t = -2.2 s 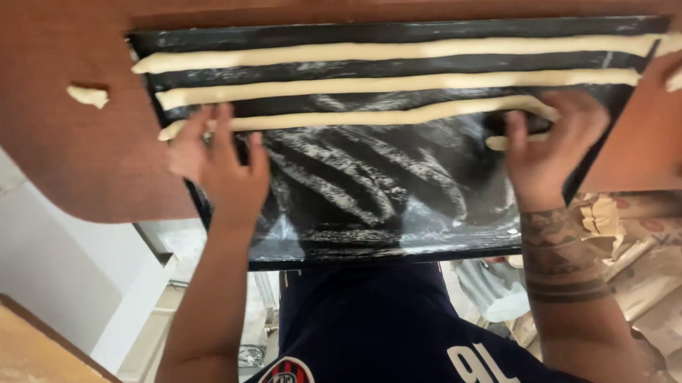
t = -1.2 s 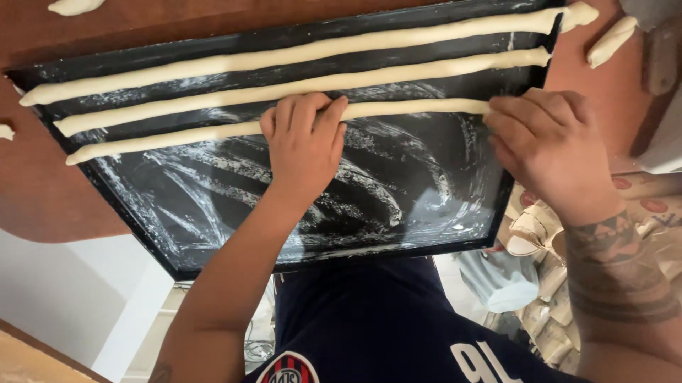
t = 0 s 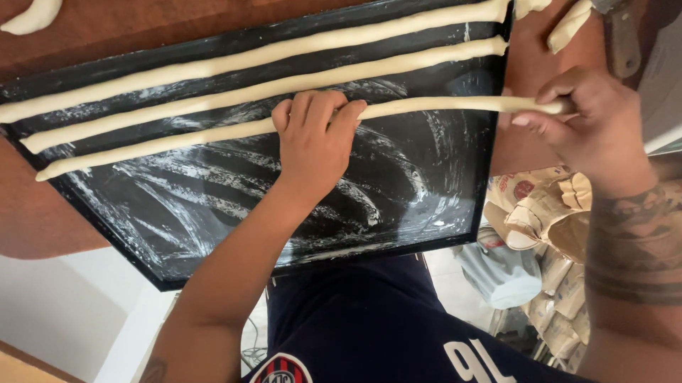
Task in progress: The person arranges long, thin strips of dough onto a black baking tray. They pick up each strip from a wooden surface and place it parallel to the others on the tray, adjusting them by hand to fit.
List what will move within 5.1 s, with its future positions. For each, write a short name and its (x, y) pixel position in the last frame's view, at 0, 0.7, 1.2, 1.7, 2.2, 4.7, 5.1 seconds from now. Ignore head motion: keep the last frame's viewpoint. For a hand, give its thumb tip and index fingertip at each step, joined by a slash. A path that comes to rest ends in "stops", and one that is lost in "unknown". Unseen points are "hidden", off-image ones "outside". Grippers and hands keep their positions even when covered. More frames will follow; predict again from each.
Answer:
long thin dough strip: (309, 119) (307, 115) (303, 115) (317, 104) (322, 104) stops
long thin dough strip: hidden hidden hidden hidden hidden outside (261, 175)
left hand: (354, 103)/(361, 109) (299, 125)/(297, 109) (304, 136)/(289, 117) (283, 163)/(250, 128) (126, 183)/(81, 155) outside (109, 225)/(113, 216)
right hand: (516, 119)/(549, 98) (377, 111)/(369, 97) (370, 114)/(367, 90) (256, 192)/(254, 132) (246, 183)/(251, 134) unknown

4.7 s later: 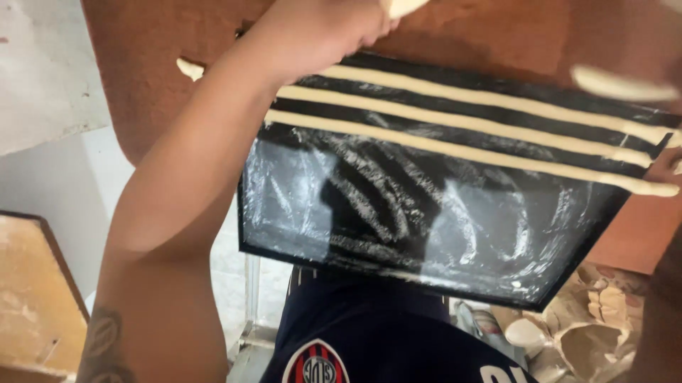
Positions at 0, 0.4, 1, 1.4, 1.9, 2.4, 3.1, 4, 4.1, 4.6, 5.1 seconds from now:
long thin dough strip: (410, 4) (441, 182) (372, 163) (354, 153) (356, 156) (352, 156) (349, 156) (382, 157) (384, 158) (418, 167) (433, 172)
left hand: (377, 23)/(379, 7) (292, 171)/(296, 166) (253, 148)/(250, 142) (246, 131)/(239, 131) (233, 131)/(227, 126) (232, 130)/(228, 121) (225, 130)/(222, 123) (235, 145)/(236, 121) (241, 148)/(238, 125) (400, 170)/(411, 159) (471, 176)/(485, 177)

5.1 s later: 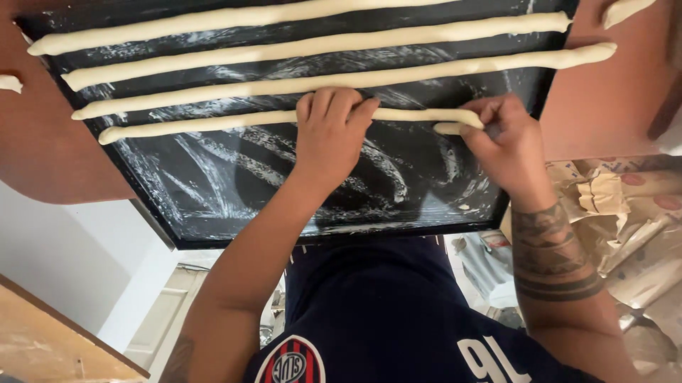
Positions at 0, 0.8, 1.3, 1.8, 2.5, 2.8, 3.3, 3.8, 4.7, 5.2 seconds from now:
left hand: (363, 107)/(374, 103) (409, 115)/(414, 100) (484, 88)/(487, 94) (496, 86)/(505, 90) (474, 150)/(494, 111) (490, 115)/(498, 64) (455, 144)/(469, 99) (406, 149)/(405, 102) (167, 156)/(128, 121) outside
right hand: (467, 126)/(488, 124) (528, 97)/(538, 82) (545, 83)/(551, 78) (554, 85)/(548, 80) (533, 114)/(552, 80) (500, 122)/(534, 54) (465, 139)/(496, 86) (410, 160)/(435, 97) (266, 172)/(280, 117) outside

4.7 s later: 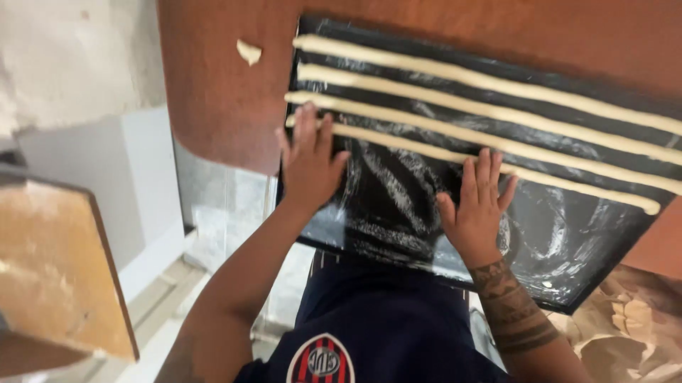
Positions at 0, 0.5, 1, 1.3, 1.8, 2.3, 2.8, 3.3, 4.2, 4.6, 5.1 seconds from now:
long thin dough strip: hidden hidden outside outside outside (484, 207) (430, 200) (426, 179) (439, 170) (450, 176) (475, 191)
left hand: (354, 153)/(341, 117) outside outside outside (433, 82)/(447, 64) (318, 182)/(329, 172) (292, 158)/(305, 150) (290, 150)/(295, 133) (291, 144)/(295, 132) (456, 184)/(467, 177) (473, 184)/(484, 188)
right hand: (436, 194)/(468, 156) outside outside outside unknown

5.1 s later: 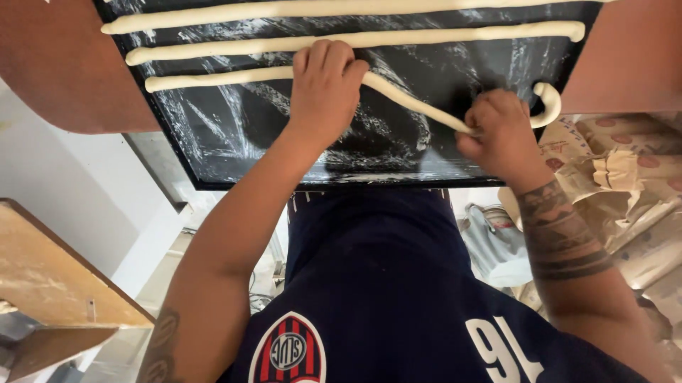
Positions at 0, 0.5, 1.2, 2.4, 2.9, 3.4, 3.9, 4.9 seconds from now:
long thin dough strip: (362, 77) (367, 75) (386, 76) (400, 76) (408, 76) (396, 76) (390, 76) (373, 76)
left hand: (347, 69)/(359, 69) (381, 90)/(382, 69) (463, 89)/(479, 70) (490, 82)/(512, 73) (489, 75)/(514, 69) (477, 78)/(498, 61) (467, 84)/(492, 58) (366, 81)/(363, 67)
right hand: (466, 137)/(473, 123) (485, 105)/(502, 108) (544, 116)/(567, 114) (590, 89)/(616, 65) (631, 68)/(620, 59) (588, 83)/(601, 51) (599, 75)/(605, 46) (437, 77)/(439, 63)

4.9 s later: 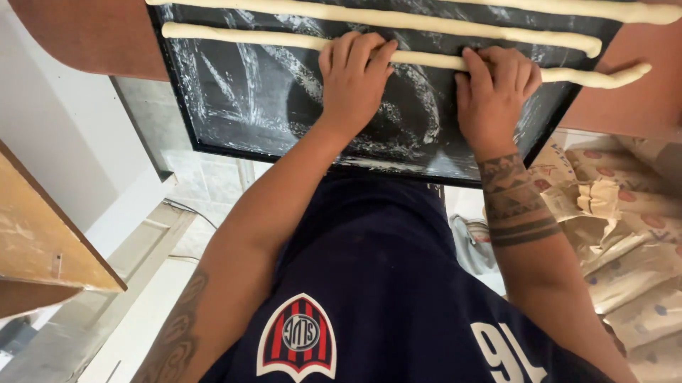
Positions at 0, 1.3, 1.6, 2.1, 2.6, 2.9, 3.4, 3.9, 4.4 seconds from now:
long thin dough strip: (400, 56) (328, 54) (342, 56) (374, 54) (409, 58) (415, 58) (430, 58) (438, 58) (435, 60)
left hand: (391, 61)/(393, 44) (213, 71)/(190, 29) (206, 82)/(186, 32) (267, 74)/(245, 27) (461, 98)/(485, 70) (516, 72)/(532, 65) (560, 74)/(576, 67) (577, 65)/(590, 63) (570, 68)/(586, 66)
right hand: (461, 68)/(467, 52) (260, 83)/(289, 29) (275, 87)/(291, 45) (346, 100)/(373, 64) (485, 102)/(532, 62) (573, 85)/(584, 70) (612, 73)/(592, 77) (607, 68)/(600, 104) (606, 70)/(597, 95)

